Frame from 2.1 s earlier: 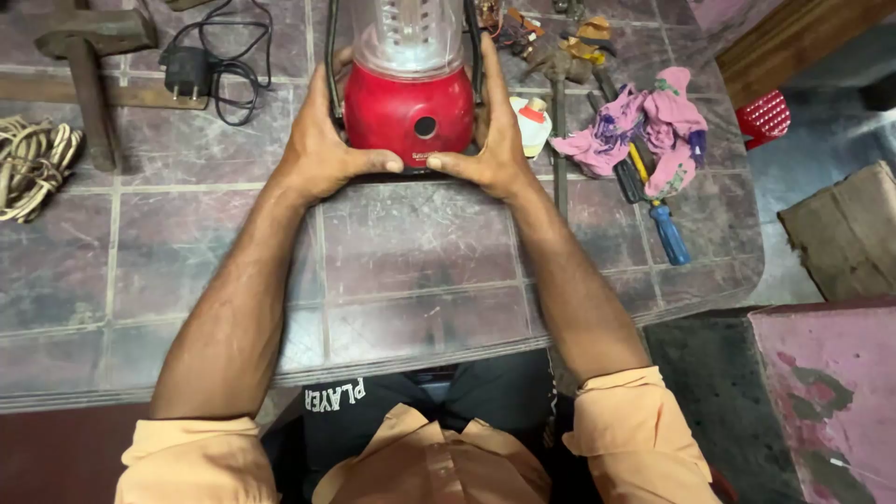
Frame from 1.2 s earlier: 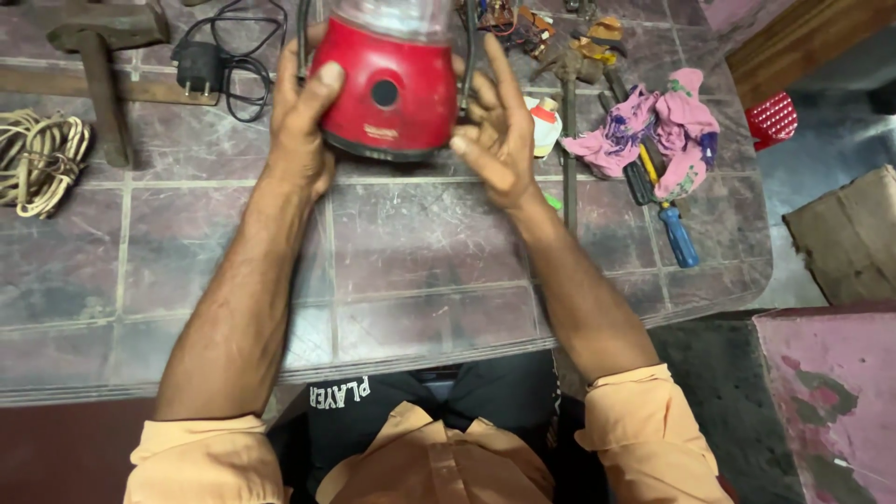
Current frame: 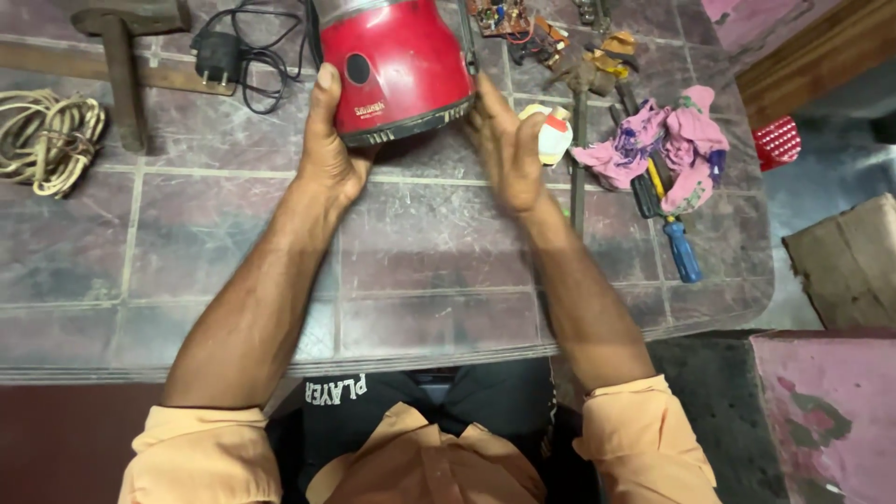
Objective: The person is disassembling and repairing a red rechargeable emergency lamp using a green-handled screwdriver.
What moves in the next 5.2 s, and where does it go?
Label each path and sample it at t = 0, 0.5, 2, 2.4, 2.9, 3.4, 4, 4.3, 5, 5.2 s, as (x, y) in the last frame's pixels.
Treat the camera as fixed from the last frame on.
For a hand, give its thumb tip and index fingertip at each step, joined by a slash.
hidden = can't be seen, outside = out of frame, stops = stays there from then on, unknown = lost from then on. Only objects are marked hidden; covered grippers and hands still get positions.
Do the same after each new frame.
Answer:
red rechargeable emergency lamp: (395, 53) (441, 108) (363, 38) (386, 36) (425, 36) (414, 33) (400, 30) (400, 30) hidden hidden
white bulb holder with red ring and yellow base: (550, 136) (550, 136) (550, 136) (550, 136) (550, 136) (550, 136) (550, 136) (550, 136) (462, 220) (449, 205)
left hand: (322, 73)/(362, 50) (452, 157)/(387, 46) (283, 29)/(319, 23) (407, 73)/outside (439, 61)/outside unknown
right hand: (545, 109)/(474, 64) (552, 104)/(479, 71) (437, 145)/(439, 93) (442, 140)/(458, 61) (506, 98)/(468, 74) (521, 84)/(525, 61) (444, 154)/(442, 160) (501, 154)/(527, 84) (470, 258)/(454, 184) (461, 244)/(445, 157)

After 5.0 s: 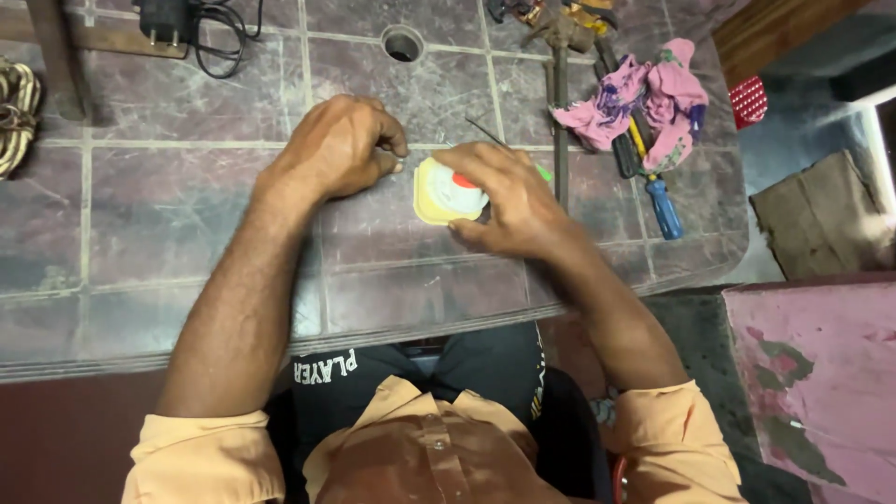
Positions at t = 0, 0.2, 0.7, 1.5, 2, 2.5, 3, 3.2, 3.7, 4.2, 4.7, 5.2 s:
white bulb holder with red ring and yellow base: (449, 190) (434, 175) (428, 163) (428, 163) (432, 170) (445, 181) (445, 186) (446, 186) (445, 179) (435, 184) (441, 178) (444, 178)
small metal screw: hidden hidden hidden hidden hidden (465, 143) (467, 150) (468, 153) (471, 161) hidden hidden hidden
left hand: (392, 160)/(399, 145) (384, 133)/(388, 130) (391, 109)/(387, 101) (394, 140)/(394, 130) (425, 214)/(436, 111) (442, 226)/(446, 155) (445, 225)/(449, 158) (445, 226)/(448, 159) (442, 216)/(445, 151) (443, 207)/(436, 152) stops
right hand: (458, 229)/(439, 152) (448, 216)/(429, 123) (450, 143)/(437, 127) (459, 149)/(460, 142) (461, 147)/(457, 141) (481, 132)/(473, 130) (487, 115)/(479, 119) (485, 126)/(481, 131) (465, 139)/(464, 133) (435, 165)/(429, 150) (433, 174)/(423, 163) (431, 178)/(425, 163)

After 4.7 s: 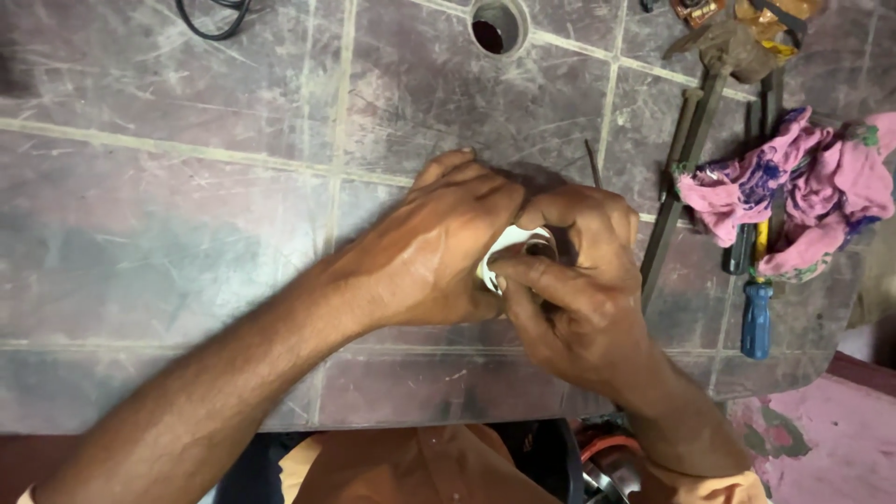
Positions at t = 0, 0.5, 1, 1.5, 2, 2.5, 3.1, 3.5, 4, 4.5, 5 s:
small metal screw: hidden hidden hidden hidden (519, 180) (570, 265) (574, 246) (565, 260) hidden hidden hidden
left hand: (495, 300)/(510, 227) (499, 296)/(513, 222) (499, 312)/(522, 223) (436, 145)/(440, 138) (499, 186)/(504, 185) (554, 265)/(549, 244) (501, 313)/(537, 195) (504, 303)/(543, 206) (512, 301)/(542, 211) (508, 303)/(538, 214) (503, 308)/(539, 216)
right hand: (504, 273)/(497, 265) (500, 273)/(499, 262) (555, 269)/(552, 234) (697, 165)/(712, 139) (634, 217)/(642, 209) (584, 265)/(605, 257) (600, 245)/(600, 246) (586, 257)/(579, 248) (567, 261)/(567, 250) (561, 256)/(560, 242) (578, 245)/(572, 227)

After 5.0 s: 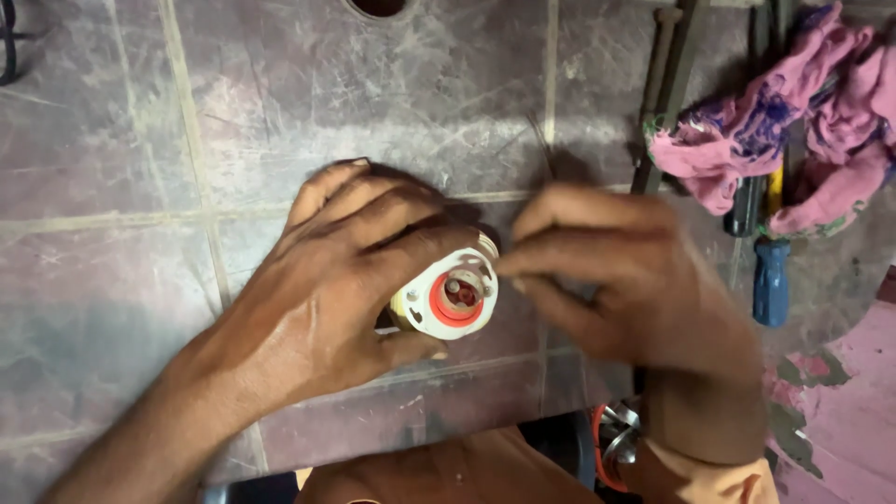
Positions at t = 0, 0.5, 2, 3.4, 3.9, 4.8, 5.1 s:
white bulb holder with red ring and yellow base: (449, 294) (416, 315) (430, 308) stops
green-handled screwdriver: (546, 157) (546, 157) (653, 242) (569, 234) (565, 238) stops
left hand: (440, 357)/(466, 249) (412, 408)/(450, 241) (431, 356)/(450, 280) (435, 366)/(455, 277) stops
right hand: (514, 281)/(500, 266) (584, 195)/(590, 183) (709, 426)/(836, 424) (604, 369)/(668, 355) (595, 376)/(655, 366) (590, 367)/(648, 355) (591, 372)/(650, 356)

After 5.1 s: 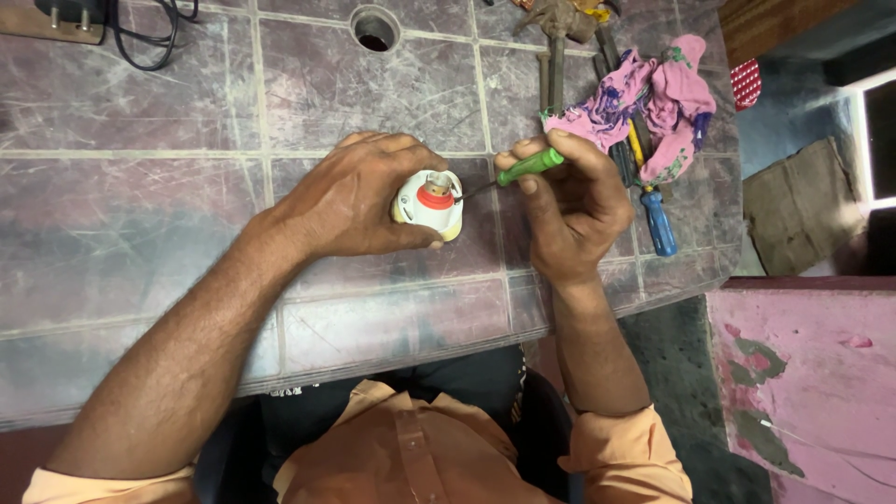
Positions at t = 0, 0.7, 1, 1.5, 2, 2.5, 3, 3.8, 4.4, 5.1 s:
green-handled screwdriver: (508, 176) (507, 175) (505, 179) (505, 176) (507, 176) (497, 169) (470, 155) (483, 141) (488, 162) (488, 163)
right hand: (528, 175)/(550, 135) (526, 175)/(547, 138) (524, 182)/(542, 147) (525, 174)/(546, 139) (525, 174)/(544, 136) (509, 164)/(528, 121) (472, 147)/(468, 99) (489, 130)/(505, 90) (485, 164)/(494, 118) (486, 180)/(497, 117)

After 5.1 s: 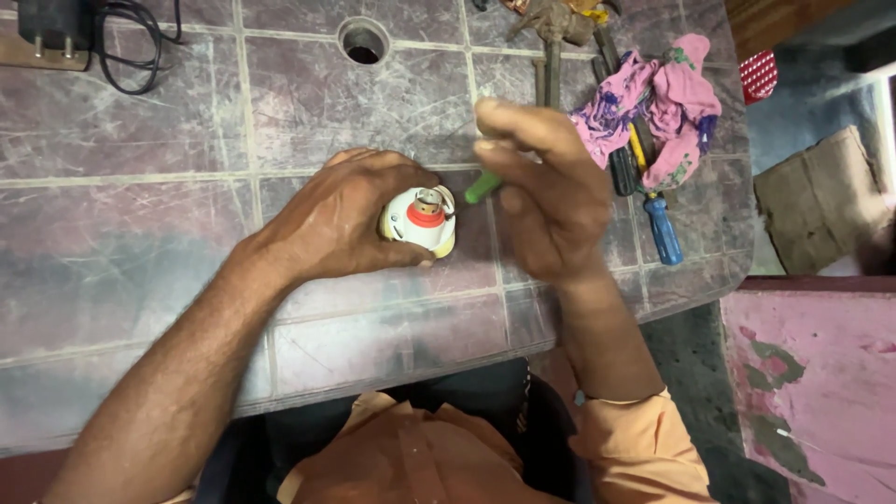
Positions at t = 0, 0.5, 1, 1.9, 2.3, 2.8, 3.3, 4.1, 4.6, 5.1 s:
green-handled screwdriver: (476, 192) (471, 184) (488, 191) (471, 163) (431, 181) (429, 192) (422, 198) (415, 199) (425, 197) (420, 207)
right hand: (475, 209)/(484, 146) (471, 179)/(473, 146) (495, 173)/(512, 150) (524, 132)/(528, 87) (464, 166)/(458, 140) (453, 175)/(446, 152) (429, 187)/(442, 163) (415, 204)/(422, 174) (413, 204)/(432, 163) (409, 223)/(425, 169)

